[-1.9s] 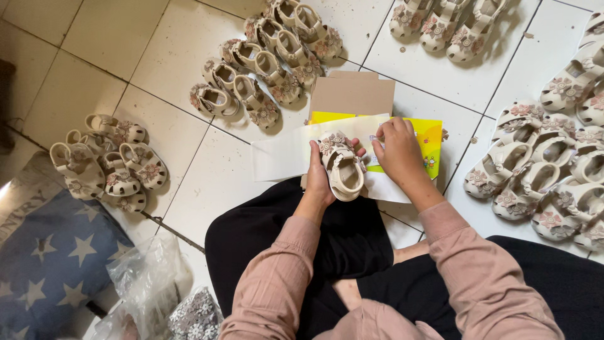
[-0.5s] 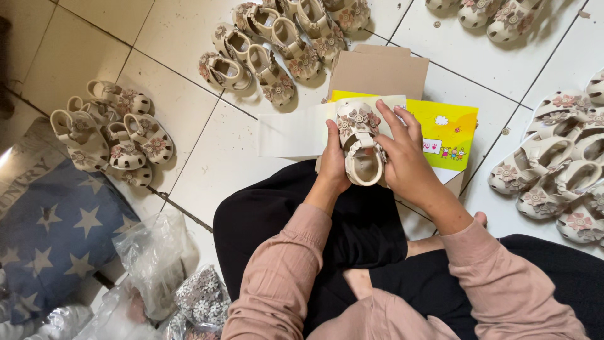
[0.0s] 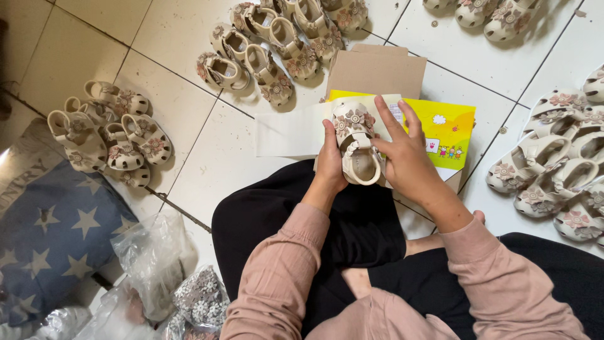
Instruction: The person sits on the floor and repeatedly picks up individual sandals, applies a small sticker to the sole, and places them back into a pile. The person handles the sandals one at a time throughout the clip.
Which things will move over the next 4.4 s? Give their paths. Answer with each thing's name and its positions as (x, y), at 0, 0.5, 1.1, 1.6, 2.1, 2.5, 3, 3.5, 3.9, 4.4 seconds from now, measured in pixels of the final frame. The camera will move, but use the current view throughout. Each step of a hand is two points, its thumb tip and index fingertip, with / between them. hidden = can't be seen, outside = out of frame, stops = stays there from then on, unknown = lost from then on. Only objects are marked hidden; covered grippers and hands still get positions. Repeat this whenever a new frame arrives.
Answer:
cream flower sandal: (357, 143) (349, 143) (369, 155) outside (561, 170) (558, 87) outside outside outside hidden
white sticker sheet: (319, 129) (319, 129) (319, 129) (319, 129) (319, 129) (319, 129) (305, 111) (300, 116) (300, 118) hidden
left hand: (325, 122)/(363, 120) (314, 121)/(358, 115) (327, 126)/(366, 116) (370, 161)/(382, 155) (362, 157)/(372, 154) (360, 149)/(363, 139) (364, 137)/(367, 123) (361, 141)/(364, 128) (363, 138)/(365, 126) (233, 114)/(228, 101)
right hand: (388, 157)/(370, 146) (367, 157)/(358, 152) (396, 191)/(388, 165) outside/(591, 175) (598, 199)/(564, 206) (543, 112)/(534, 119) outside outside outside (261, 52)/(251, 37)

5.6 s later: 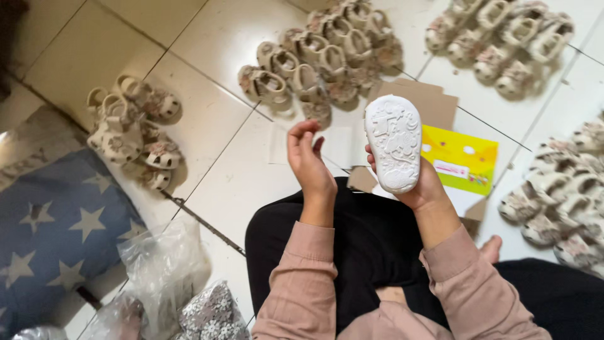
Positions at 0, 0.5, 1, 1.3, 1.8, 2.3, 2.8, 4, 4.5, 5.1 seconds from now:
cream flower sandal: (394, 143) (370, 144) (344, 134) (371, 140) (371, 141) (371, 141) (369, 141) (394, 152) stops
white sticker sheet: (326, 146) (326, 146) (338, 151) (342, 156) (345, 158) (345, 159) (345, 158) (344, 151) stops
left hand: (307, 133)/(310, 124) (346, 136)/(363, 131) (318, 124)/(336, 115) (348, 127)/(368, 124) (349, 129)/(368, 126) (349, 129)/(367, 127) (348, 130)/(365, 126) (362, 135)/(395, 139) stops
right hand: (406, 141)/(379, 135) (469, 159)/(463, 153) (391, 174)/(388, 163) (414, 159)/(421, 142) (416, 164)/(422, 144) (418, 157)/(419, 148) (417, 156)/(419, 153) (418, 166)/(410, 158) (418, 170)/(407, 162) (414, 170)/(403, 166)

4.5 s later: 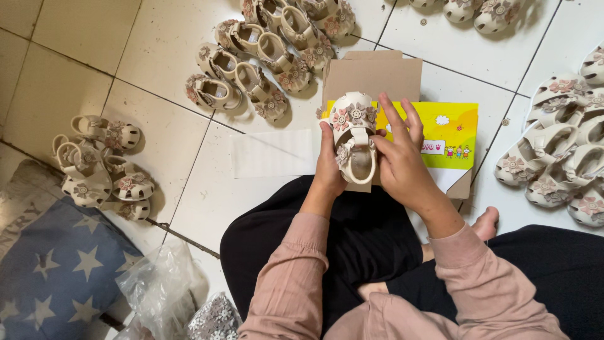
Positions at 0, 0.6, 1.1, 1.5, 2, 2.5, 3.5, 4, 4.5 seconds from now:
cream flower sandal: (355, 138) (355, 140) (346, 136) (344, 123) (490, 38) outside hidden hidden hidden
cream flower sandal: (84, 174) (84, 174) (84, 174) (84, 174) (84, 174) (84, 174) (84, 174) (91, 165) (220, 117)
left hand: (321, 122)/(366, 118) (323, 125)/(364, 121) (315, 123)/(356, 116) (310, 121)/(344, 108) (328, 112)/(361, 103) (333, 111)/(367, 105) (195, 127)/(198, 108) (155, 200)/(150, 191) (170, 164)/(166, 155)
right hand: (384, 153)/(371, 146) (381, 154)/(368, 151) (373, 152)/(356, 146) (374, 158)/(369, 136) (507, 54)/(504, 47) outside (229, 77)/(209, 68) (126, 148)/(118, 150) (264, 101)/(252, 94)

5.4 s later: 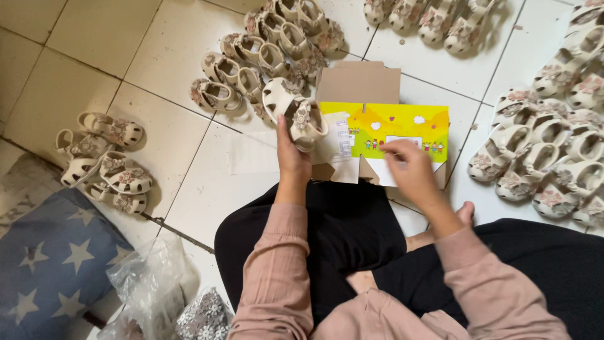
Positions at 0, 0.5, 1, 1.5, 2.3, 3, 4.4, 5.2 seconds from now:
cream flower sandal: (293, 113) (303, 116) (307, 116) (310, 117) (349, 128) (345, 127) (347, 110) (348, 115)
left hand: (278, 117)/(292, 104) (287, 118)/(305, 110) (291, 117)/(307, 109) (293, 118)/(310, 111) (323, 125)/(356, 121) (320, 126)/(353, 122) (332, 107)/(347, 104) (339, 123)/(342, 116)
right hand: (385, 152)/(381, 146) (337, 164)/(339, 157) (336, 162)/(336, 153) (339, 160)/(346, 151) (362, 143)/(365, 133) (371, 142)/(357, 131) (351, 150)/(367, 112) (347, 154)/(370, 115)

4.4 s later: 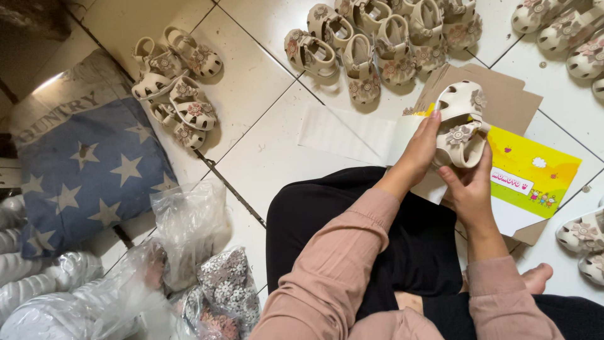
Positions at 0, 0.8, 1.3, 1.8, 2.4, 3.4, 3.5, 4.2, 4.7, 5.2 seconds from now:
cream flower sandal: (461, 124) (451, 129) (453, 128) outside outside hidden hidden hidden hidden hidden
cream flower sandal: (192, 104) (192, 104) (192, 104) (192, 104) (192, 104) (192, 104) (192, 104) (192, 104) (190, 93) (187, 83)
white sticker sheet: (366, 138) (366, 138) (366, 138) (371, 136) (371, 127) (381, 135) (377, 139) (372, 132) (376, 134) (376, 136)
left hand: (434, 112)/(447, 113) (441, 134)/(440, 126) (434, 134)/(443, 125) (448, 178)/(460, 150) (439, 175)/(445, 148) (455, 178)/(463, 150) (462, 177)/(470, 147) (292, 75)/(268, 54) (218, 66)/(191, 35) (210, 72)/(184, 48)
right hand: (442, 168)/(477, 133) (437, 171)/(476, 137) (439, 166)/(454, 153) outside outside outside outside (407, 130)/(423, 98) (412, 140)/(428, 114) (410, 144)/(424, 119)

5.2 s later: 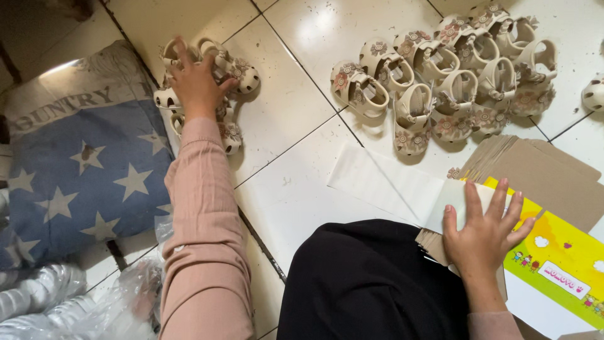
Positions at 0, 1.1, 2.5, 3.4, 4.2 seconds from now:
cream flower sandal: (210, 94) (421, 113) outside (461, 202) (455, 191)
cream flower sandal: (229, 68) (416, 173) (507, 283) (490, 278) (490, 278)
cream flower sandal: (176, 77) (363, 123) (579, 242) (561, 226) (556, 226)
left hand: (235, 84)/(212, 54) (395, 177)/(409, 158) (540, 311)/(552, 279) (417, 164)/(452, 161) (424, 162)/(446, 164)
right hand: (448, 210)/(469, 185) (461, 199)/(483, 174) outside (528, 243)/(549, 226) (481, 205)/(489, 201)

